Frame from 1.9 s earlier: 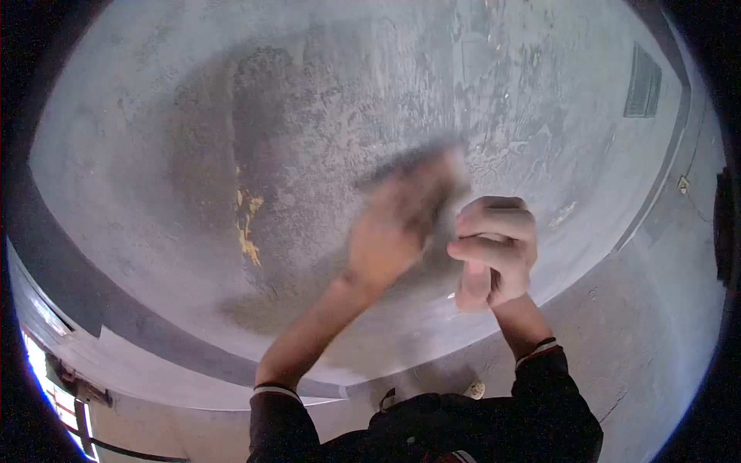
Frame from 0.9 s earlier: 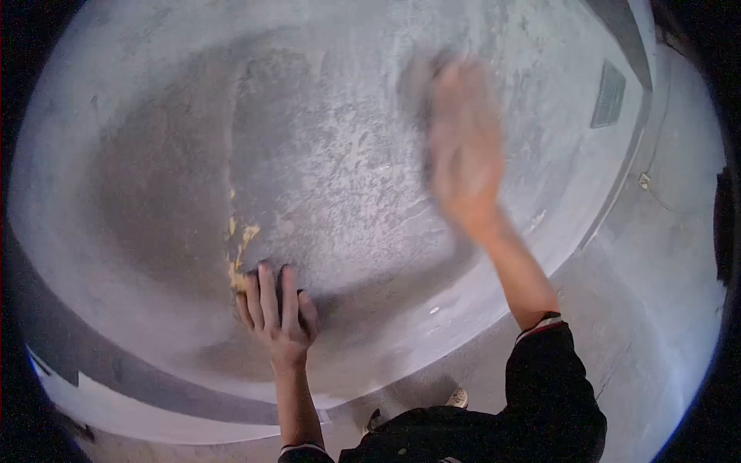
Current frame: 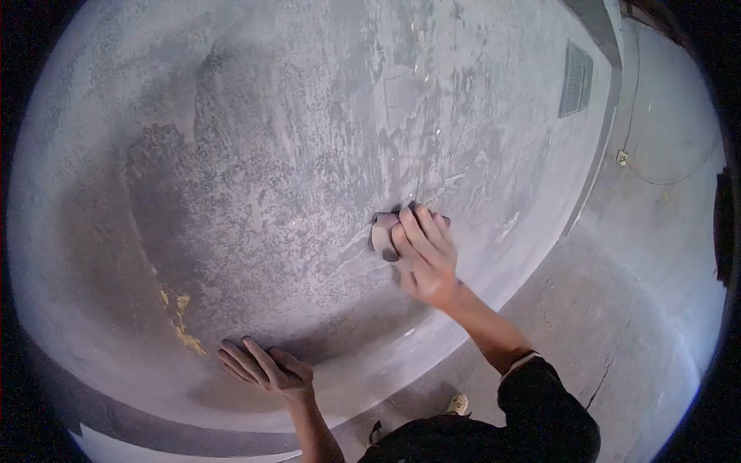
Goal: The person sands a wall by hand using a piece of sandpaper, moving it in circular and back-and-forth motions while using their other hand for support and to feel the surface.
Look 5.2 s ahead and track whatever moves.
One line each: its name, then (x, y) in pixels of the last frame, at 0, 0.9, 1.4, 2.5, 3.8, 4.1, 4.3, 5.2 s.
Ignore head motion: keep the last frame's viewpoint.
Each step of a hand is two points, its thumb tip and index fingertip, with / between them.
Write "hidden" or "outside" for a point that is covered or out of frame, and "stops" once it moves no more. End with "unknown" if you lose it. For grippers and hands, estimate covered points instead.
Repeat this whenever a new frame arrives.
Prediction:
folded piece of sandpaper: (403, 231) (479, 112) (474, 141) (475, 150) (448, 200) (444, 231) (469, 150) (479, 122)
left hand: (273, 351)/(241, 335) (292, 344)/(248, 343) (298, 344)/(253, 341) (314, 347)/(277, 342) (314, 350)/(278, 347) (344, 329)/(297, 334) (354, 317)/(305, 321) (370, 317)/(336, 307)
right hand: (401, 239)/(397, 208) (482, 142)/(490, 105) (473, 165)/(483, 129) (470, 189)/(474, 157) (449, 230)/(448, 201) (444, 243)/(440, 214) (469, 184)/(469, 149) (476, 152)/(480, 116)

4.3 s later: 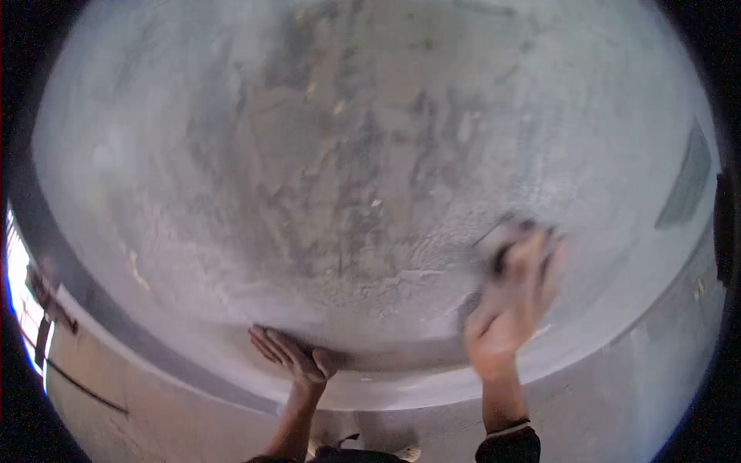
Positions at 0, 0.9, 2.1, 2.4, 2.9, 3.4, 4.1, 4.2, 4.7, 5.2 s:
folded piece of sandpaper: (513, 245) (534, 218) (512, 233) (439, 297) (446, 301) (554, 222) (506, 244) (552, 163) (497, 244) (507, 230)
left hand: (317, 349)/(267, 327) (336, 355)/(305, 331) (356, 348)/(351, 320) (366, 332)/(342, 292) (367, 332)/(333, 295) (433, 325)/(375, 295) (395, 328)/(373, 288) (398, 333)/(374, 294) (384, 333)/(385, 300) (375, 334)/(389, 306)
right hand: (490, 290)/(513, 245) (511, 258)/(537, 209) (510, 263)/(522, 216) (435, 323)/(445, 290) (445, 320)/(445, 292) (561, 263)/(558, 229) (506, 277)/(510, 246) (541, 221)/(547, 171) (506, 283)/(511, 246) (505, 264)/(511, 225)

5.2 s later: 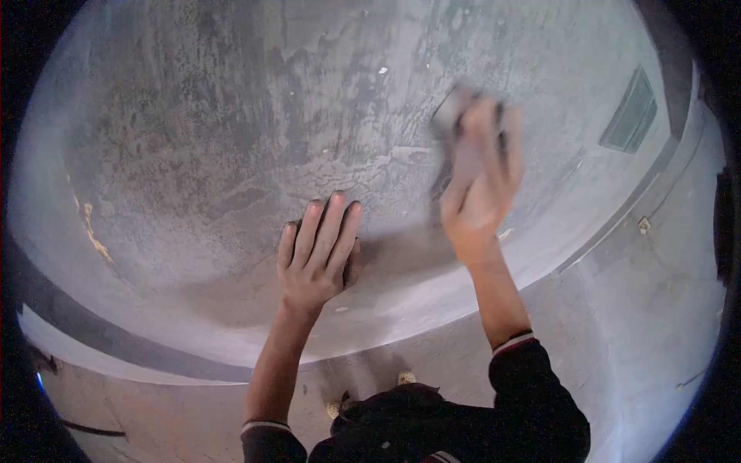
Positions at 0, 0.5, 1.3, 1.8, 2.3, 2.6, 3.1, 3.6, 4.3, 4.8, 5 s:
folded piece of sandpaper: (467, 118) (510, 37) (494, 83) (476, 112) (505, 89) (492, 86) (454, 140) (486, 127) (474, 179) (517, 101) (456, 188)
left hand: (347, 240)/(357, 208) (345, 241)/(351, 208) (346, 238)/(355, 207) (339, 244)/(348, 211) (357, 247)/(340, 211) (347, 247)/(345, 213) (348, 251)/(343, 219) stops
right hand: (467, 148)/(470, 113) (491, 66)/(507, 24) (492, 119)/(498, 78) (470, 141)/(479, 105) (507, 135)/(517, 91) (490, 127)/(501, 82) (465, 171)/(461, 138) (487, 167)/(497, 128) (473, 193)/(475, 163) (519, 133)/(525, 94) (458, 210)/(461, 180)

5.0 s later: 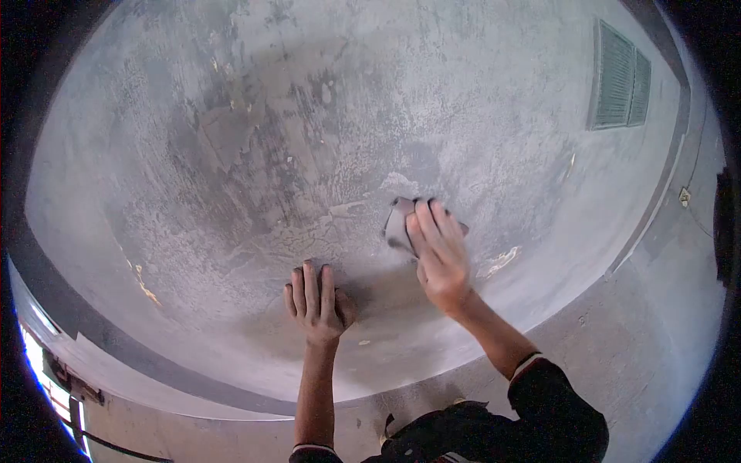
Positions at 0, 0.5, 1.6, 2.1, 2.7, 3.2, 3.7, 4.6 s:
folded piece of sandpaper: (415, 225) (439, 147) (441, 302) (507, 271) (491, 271) (457, 279) (431, 265) (396, 202)
left hand: (336, 292)/(324, 266) (341, 293)/(320, 268) (428, 306)/(416, 289) (495, 288)/(493, 270) (474, 291)/(472, 274) (440, 284)/(437, 278) (462, 270)/(425, 252) (397, 213)/(391, 171)
right hand: (424, 243)/(412, 217) (439, 202)/(435, 165) (430, 320)/(471, 268) (508, 285)/(519, 265) (503, 274)/(503, 266) (485, 290)/(487, 282) (461, 292)/(461, 283) (487, 272)/(478, 271)

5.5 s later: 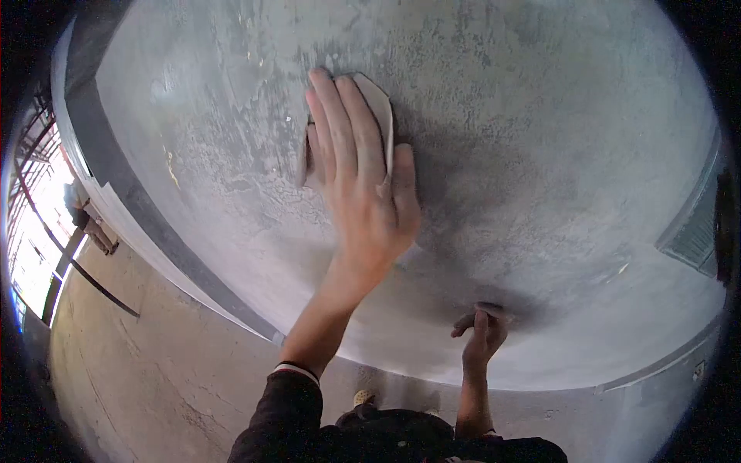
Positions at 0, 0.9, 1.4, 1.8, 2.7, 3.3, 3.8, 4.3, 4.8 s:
folded piece of sandpaper: (357, 130) (429, 235) (329, 123) (376, 136) (328, 182) (388, 263) (252, 213) (234, 198) (366, 263)
left hand: (433, 222)/(426, 171) (447, 242)/(441, 194) (418, 157)/(373, 95) (447, 181)/(408, 122) (392, 227)/(364, 176) (379, 261)/(373, 227) (271, 221)/(242, 195) (286, 210)/(252, 179) (385, 266)/(357, 231)
right hand: (483, 311)/(478, 306) (483, 315)/(477, 309) (482, 312)/(477, 307) (477, 316)/(471, 311) (485, 318)/(479, 313) (493, 313)/(486, 305) (498, 319)/(491, 300) (472, 318)/(473, 302) (428, 285)/(445, 268)

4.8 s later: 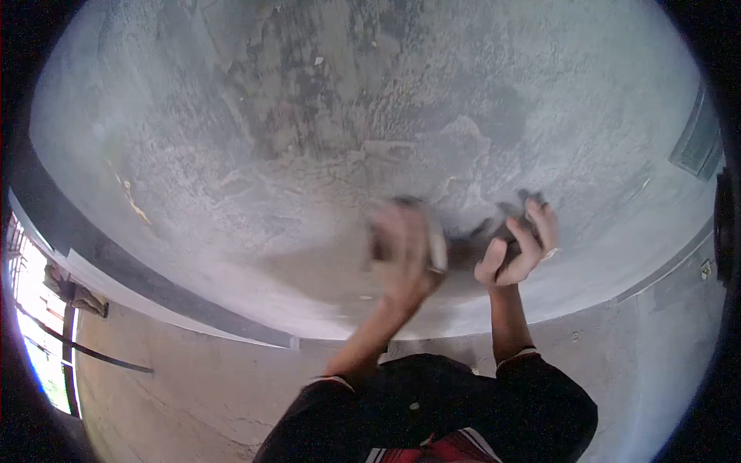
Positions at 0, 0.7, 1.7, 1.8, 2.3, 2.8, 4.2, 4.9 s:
folded piece of sandpaper: (409, 237) (317, 234) (311, 220) (395, 264) (316, 214) (256, 202) (241, 207) (265, 225)
left hand: (426, 234)/(392, 204) (352, 229)/(305, 209) (352, 218)/(311, 189) (405, 259)/(381, 233) (392, 248)/(367, 209) (310, 241)/(275, 212) (354, 226)/(315, 196) (319, 236)/(291, 215)
right hand: (498, 240)/(512, 217) (509, 240)/(510, 223) (509, 242)/(506, 224) (511, 242)/(507, 226) (509, 241)/(506, 224) (508, 241)/(502, 226) stops

